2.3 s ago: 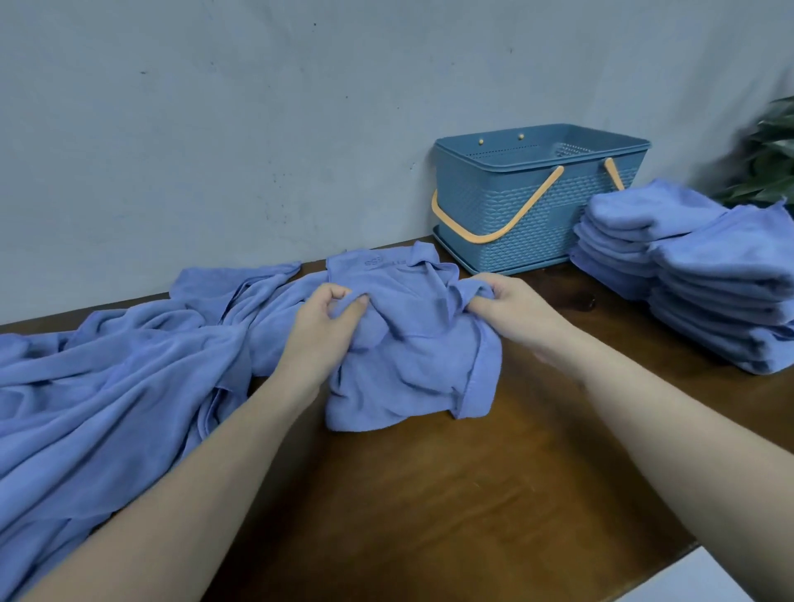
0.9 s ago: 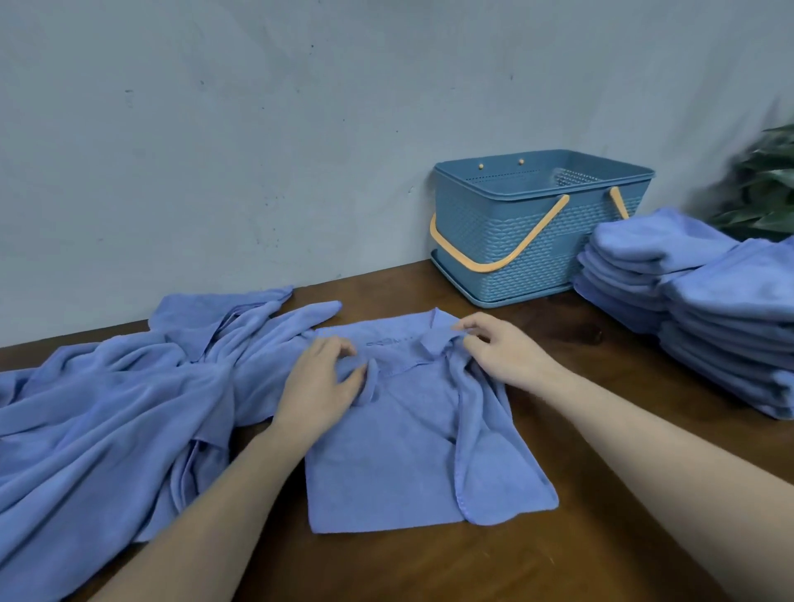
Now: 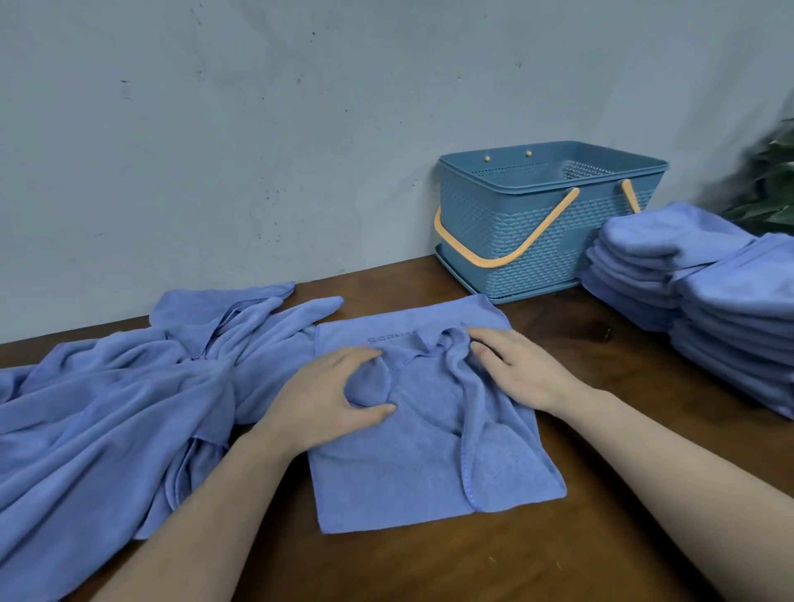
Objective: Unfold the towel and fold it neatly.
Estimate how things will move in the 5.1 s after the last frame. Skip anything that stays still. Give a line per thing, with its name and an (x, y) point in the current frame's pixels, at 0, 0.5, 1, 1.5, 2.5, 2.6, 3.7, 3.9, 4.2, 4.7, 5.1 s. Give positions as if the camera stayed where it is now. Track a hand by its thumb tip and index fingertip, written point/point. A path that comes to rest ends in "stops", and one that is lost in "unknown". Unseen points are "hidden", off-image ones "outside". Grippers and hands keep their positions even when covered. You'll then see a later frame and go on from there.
blue microfiber towel: (424, 416) (453, 513) (452, 504) (450, 498) (450, 483) (449, 482) (462, 469) (467, 469) (465, 473) (482, 474) (483, 476)
left hand: (394, 406)/(381, 347) (402, 507)/(411, 424) (378, 428)/(382, 433) (365, 379)/(383, 384) (336, 371)/(330, 379) (339, 366)/(332, 374) (520, 546)/(503, 551) (536, 580)/(558, 559) outside/(579, 570) (494, 562)/(476, 583) outside/(580, 574)
right hand: (471, 345)/(456, 339) (530, 436)/(509, 394) (497, 437)/(525, 411) (512, 394)/(524, 387) (546, 352)/(541, 359) (545, 344)/(538, 352) (591, 592)/(630, 597) outside outside (757, 533)/(754, 551) (632, 587)/outside

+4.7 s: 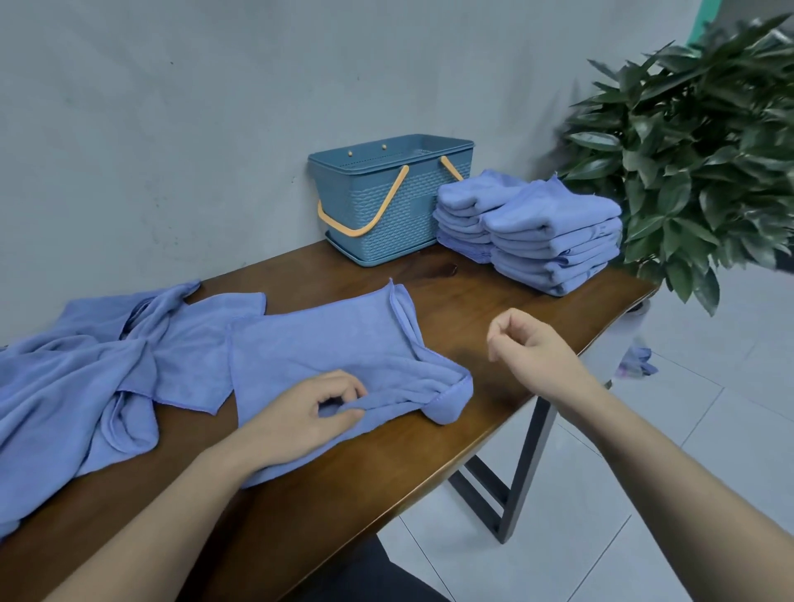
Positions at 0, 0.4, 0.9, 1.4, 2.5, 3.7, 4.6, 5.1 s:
blue microfiber towel: (341, 356) (336, 351) (327, 353) (330, 357) (369, 395) (399, 385) (361, 402) (369, 403)
left hand: (359, 411)/(343, 421) (414, 424)/(409, 399) (407, 385)/(386, 384) (386, 390)/(373, 392) (420, 358)/(451, 356) (397, 394)/(400, 378) (224, 430)/(223, 420) (261, 457)/(270, 411)
right hand: (495, 342)/(493, 352) (433, 391)/(480, 413) (429, 364)/(450, 367) (445, 363)/(442, 363) (487, 425)/(491, 419) (515, 429)/(501, 427) (485, 404)/(509, 417) (482, 394)/(508, 412)

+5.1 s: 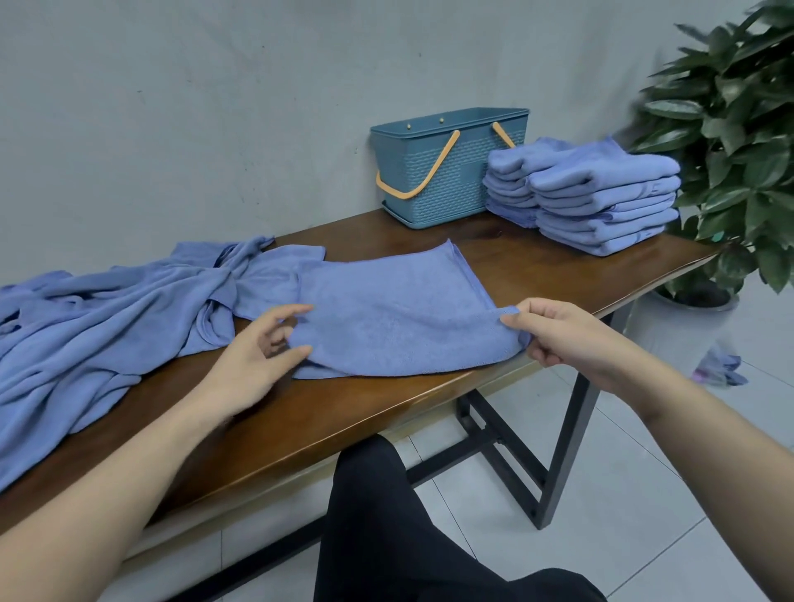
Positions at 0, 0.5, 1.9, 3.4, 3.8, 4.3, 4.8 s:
blue microfiber towel: (397, 313) (392, 326) (387, 343) (388, 335) (384, 334) (383, 324) (396, 318)
left hand: (309, 348)/(317, 310) (285, 347)/(298, 344) (297, 286)/(298, 284) (334, 350)/(338, 345) (311, 419)/(323, 382) (274, 398)/(289, 389) (283, 320)/(296, 321)
right hand: (500, 317)/(522, 332) (499, 332)/(518, 347) (448, 263)/(459, 263) (454, 307)/(458, 301) (468, 374)/(484, 349) (500, 346)/(494, 348) (505, 286)/(486, 294)

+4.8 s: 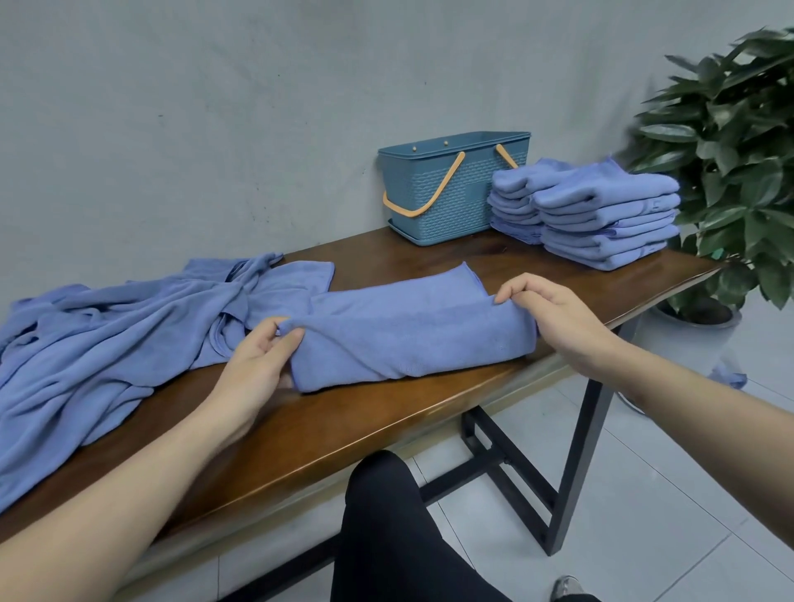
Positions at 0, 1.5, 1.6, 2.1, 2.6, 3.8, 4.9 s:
blue microfiber towel: (409, 329) (401, 325) (401, 326) (404, 324) (409, 318) (359, 322) (349, 321)
left hand: (298, 331)/(311, 332) (316, 301)/(321, 302) (317, 301)/(327, 301) (373, 306)/(374, 295) (371, 309)/(371, 304) (301, 287)/(303, 274) (318, 318)/(306, 304)
right hand: (516, 298)/(498, 305) (459, 266)/(470, 274) (460, 264)/(471, 272) (424, 284)/(415, 274) (463, 278)/(475, 278) (348, 274)/(349, 280) (364, 311)/(361, 314)

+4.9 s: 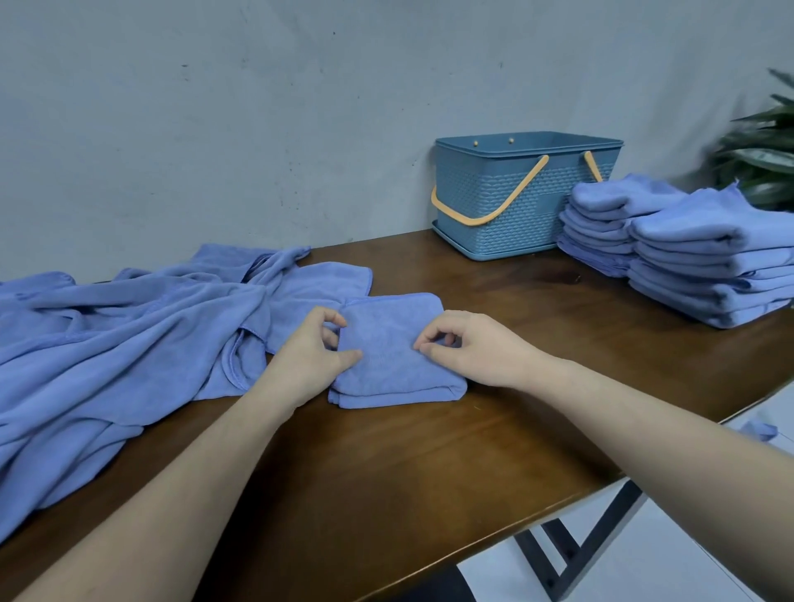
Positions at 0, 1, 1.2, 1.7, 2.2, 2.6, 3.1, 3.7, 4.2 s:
blue microfiber towel: (391, 348) (492, 298) (503, 293) (536, 271) (551, 271) stops
blue microfiber towel: (298, 288) (298, 288) (298, 288) (298, 288) (298, 288) (298, 288) (298, 288) (367, 314) (388, 333)
left hand: (360, 348)/(346, 328) (464, 303)/(461, 300) (487, 300)/(485, 297) (518, 282)/(513, 268) (473, 300)/(472, 283) (355, 336)/(339, 320) (308, 305)/(289, 280) (319, 305)/(317, 296) (373, 314)/(376, 322)
right hand: (421, 347)/(417, 351) (483, 320)/(474, 301) (508, 311)/(497, 300) (546, 289)/(536, 278) (515, 299)/(503, 285) (406, 333)/(388, 315) (315, 318)/(312, 318) (399, 307)/(395, 305) (401, 319)/(383, 311)

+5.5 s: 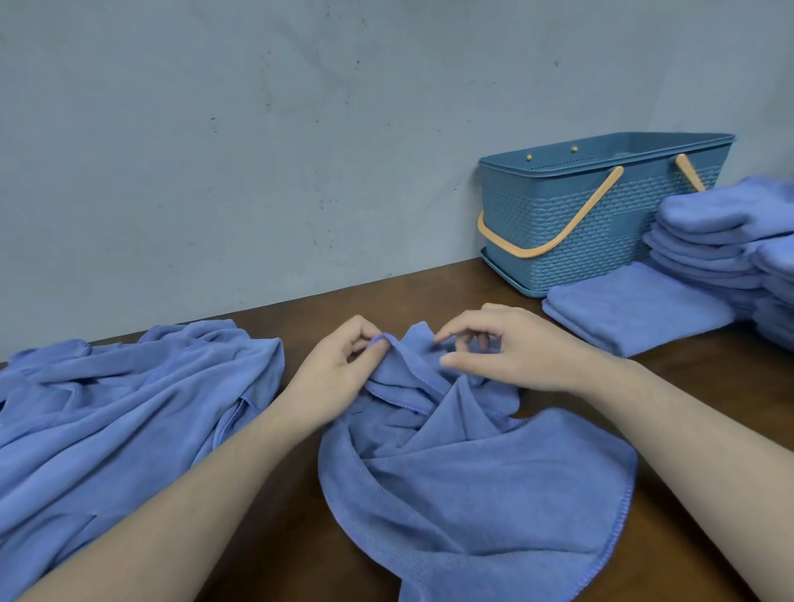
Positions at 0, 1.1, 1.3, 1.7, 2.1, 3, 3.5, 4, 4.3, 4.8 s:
blue microfiber towel: (465, 465) (450, 440) (452, 447) (462, 438) (465, 428) (456, 426) (400, 388) (414, 405) (428, 415) (424, 422)
left hand: (390, 344)/(383, 357) (345, 288)/(354, 288) (408, 288)/(411, 304) (431, 310)/(431, 275) (450, 319)/(424, 322) (342, 354)/(325, 343) (308, 264)/(307, 265) (336, 297)/(341, 286) (382, 349)/(387, 350) (366, 425)/(363, 400)
right hand: (443, 362)/(435, 347) (484, 307)/(486, 297) (447, 284)/(450, 304) (473, 265)/(457, 273) (504, 263)/(490, 261) (510, 272)/(516, 295) (466, 243)/(453, 245) (437, 281)/(433, 268) (427, 341)/(416, 338) (471, 395)/(450, 377)

